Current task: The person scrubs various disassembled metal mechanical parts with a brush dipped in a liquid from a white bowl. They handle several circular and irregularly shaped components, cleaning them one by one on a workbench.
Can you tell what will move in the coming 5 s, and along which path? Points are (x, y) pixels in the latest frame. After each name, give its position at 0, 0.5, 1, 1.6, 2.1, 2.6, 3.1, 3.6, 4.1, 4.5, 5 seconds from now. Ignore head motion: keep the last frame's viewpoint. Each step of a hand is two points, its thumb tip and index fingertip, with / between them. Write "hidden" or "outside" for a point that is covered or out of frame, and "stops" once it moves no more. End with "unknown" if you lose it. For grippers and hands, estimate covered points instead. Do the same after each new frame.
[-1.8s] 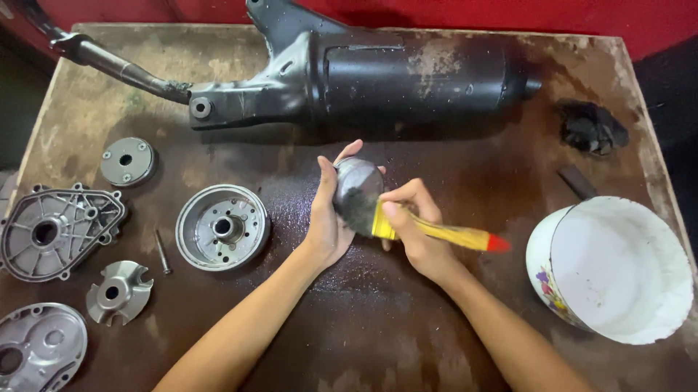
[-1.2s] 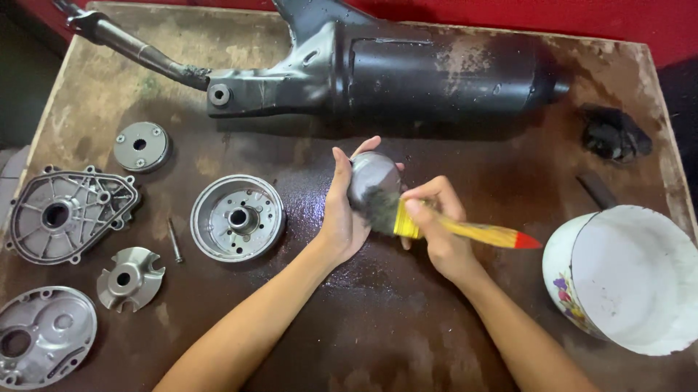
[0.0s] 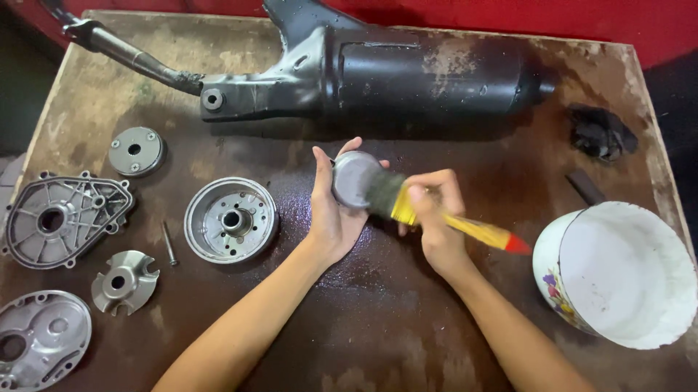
yellow paintbrush with red tip: (442, 218) (428, 225) (428, 227) (429, 228) (441, 213) (447, 219) (456, 209) (454, 211) (443, 223) (454, 215) (451, 215)
small round silver metal cap: (357, 179) (358, 181) (362, 182) (369, 183) (370, 175) (372, 186) (371, 189) (371, 198) (369, 193) (369, 184) (366, 178)
left hand: (311, 151)/(360, 141) (313, 152)/(360, 144) (316, 153)/(364, 145) (328, 158)/(373, 146) (328, 147)/(375, 135) (331, 157)/(378, 144) (333, 161)/(378, 146) (332, 172)/(379, 153) (328, 167)/(376, 148) (327, 157)/(373, 141) (322, 147)/(372, 139)
right hand: (415, 190)/(411, 187) (395, 205)/(393, 201) (397, 205)/(395, 199) (398, 206)/(394, 201) (412, 191)/(407, 190) (422, 192)/(421, 187) (425, 178)/(425, 175) (419, 182)/(417, 180) (410, 193)/(412, 185) (430, 187)/(425, 187) (425, 190)/(419, 185)

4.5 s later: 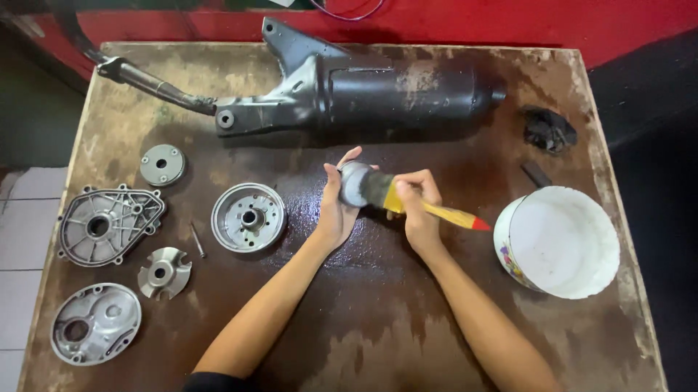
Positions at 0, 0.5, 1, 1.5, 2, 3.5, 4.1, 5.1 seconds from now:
yellow paintbrush with red tip: (420, 205) (419, 205) (420, 208) (415, 214) (413, 215) (362, 176) (254, 145) (177, 211)
small round silver metal cap: (357, 184) (354, 179) (355, 181) (355, 184) (354, 181) (277, 169) (209, 190) (201, 191)
left hand: (324, 166)/(359, 151) (319, 158)/(357, 149) (323, 162)/(360, 151) (319, 163)/(357, 152) (318, 162)/(358, 152) (238, 144)/(273, 138) (201, 168)/(194, 171) (151, 240)/(114, 213)
right hand: (402, 185)/(399, 185) (398, 187)/(394, 184) (403, 187)/(400, 186) (390, 197)/(388, 198) (389, 199)/(388, 200) (344, 153)/(335, 156) (221, 146)/(222, 153) (138, 217)/(148, 212)

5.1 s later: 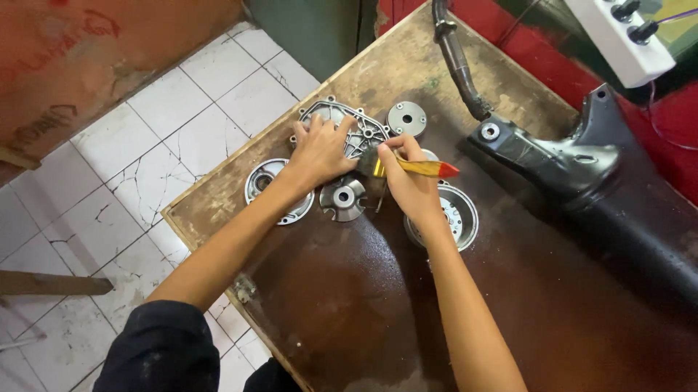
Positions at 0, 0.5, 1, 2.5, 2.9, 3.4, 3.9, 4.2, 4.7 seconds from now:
yellow paintbrush with red tip: (406, 167) outside outside (628, 362) (619, 360) (623, 368) (623, 366) (625, 369) (649, 370)
ribbed teardrop-shaped metal gear cover: (340, 131) (524, 220) (571, 275) (565, 281) (562, 280) (561, 276) (557, 274) (559, 277) (562, 277)
left hand: (353, 163)/(352, 125) (494, 209)/(511, 202) (560, 246)/(586, 260) (543, 235)/(579, 244) (540, 234)/(574, 242) (533, 228)/(571, 234) (529, 228)/(566, 234) (529, 229)/(567, 238) (533, 232)/(570, 240)
right hand: (383, 148)/(386, 149) (662, 320)/(652, 303) outside (610, 319)/(603, 314) (599, 325)/(594, 318) (600, 327)/(597, 317) (598, 325)/(596, 317) (595, 329)/(591, 316) (625, 325)/(624, 313)

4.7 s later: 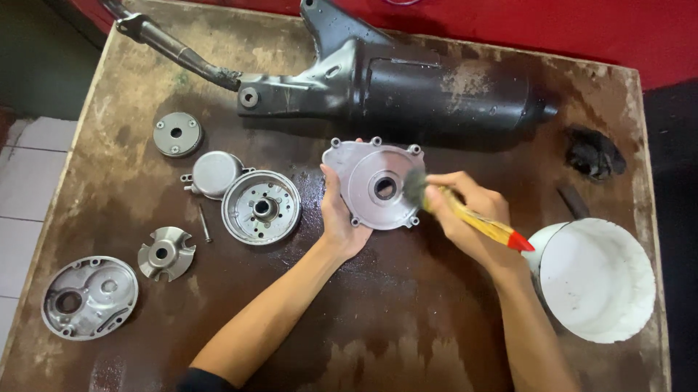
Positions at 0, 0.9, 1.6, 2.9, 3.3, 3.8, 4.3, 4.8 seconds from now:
yellow paintbrush with red tip: (465, 215) (464, 224) (451, 219) (460, 224) (453, 227) (455, 238) (442, 234) (445, 225)
ribbed teardrop-shaped metal gear cover: (376, 183) (377, 186) (384, 189) (410, 221) (407, 221) (405, 230) (404, 210) (395, 203)
left hand: (321, 167)/(364, 145) (320, 165)/(363, 143) (331, 171)/(374, 148) (369, 192)/(421, 185) (366, 189)/(408, 175) (365, 187)/(410, 178) (350, 173)/(398, 159) (343, 170)/(386, 155)
right hand: (430, 192)/(427, 181) (429, 206)/(427, 192) (408, 207)/(406, 194) (415, 204)/(419, 186) (410, 212)/(412, 191) (411, 221)/(411, 200) (406, 214)/(407, 195) (406, 210)/(405, 191)

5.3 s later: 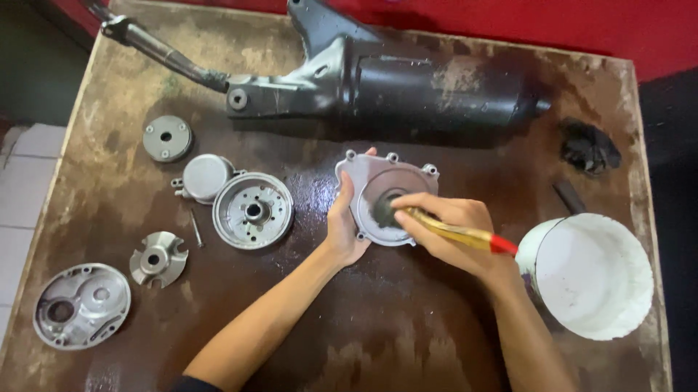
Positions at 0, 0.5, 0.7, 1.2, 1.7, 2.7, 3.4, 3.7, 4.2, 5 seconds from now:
yellow paintbrush with red tip: (442, 228) (442, 225) (446, 222) (453, 222) (460, 218) (515, 206) (443, 236) (439, 236) (440, 232) (448, 229)
ribbed teardrop-shaped metal gear cover: (386, 198) (379, 194) (381, 191) (365, 182) (365, 183) (368, 189) (365, 201) (357, 193) (361, 191) (366, 195)
left hand: (339, 168)/(373, 151) (333, 172)/(357, 146) (340, 176)/(360, 148) (312, 173)/(337, 143) (310, 173)/(338, 144) (317, 171)/(360, 157) (376, 197)/(387, 161) (376, 191)/(391, 162) (362, 178)/(375, 147) (341, 165)/(383, 151)
right hand: (399, 219)/(396, 201) (407, 209)/(405, 192) (411, 204)/(411, 190) (418, 197)/(417, 189) (423, 193)/(418, 183) (476, 172)/(469, 167) (402, 218)/(399, 207) (400, 213)/(400, 200) (404, 207)/(403, 200) (407, 206)/(404, 196)

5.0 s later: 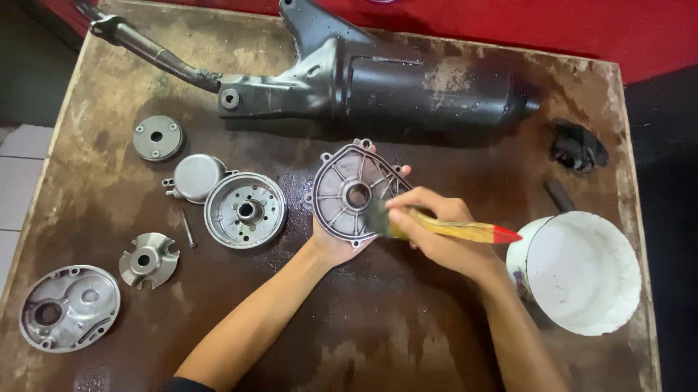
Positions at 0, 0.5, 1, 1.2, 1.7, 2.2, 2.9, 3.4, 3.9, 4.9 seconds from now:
yellow paintbrush with red tip: (441, 226) (444, 221) (445, 224) (451, 217) (446, 220) (434, 228) (440, 224) (451, 219) (442, 223) (432, 230)
right hand: (400, 204)/(397, 194) (408, 195)/(406, 188) (407, 196)/(406, 185) (406, 193)/(404, 185) (401, 202)/(399, 192) (394, 207)/(393, 196) (403, 199)/(403, 194) (410, 193)/(407, 187) (402, 201)/(401, 195) (397, 201)/(398, 194)

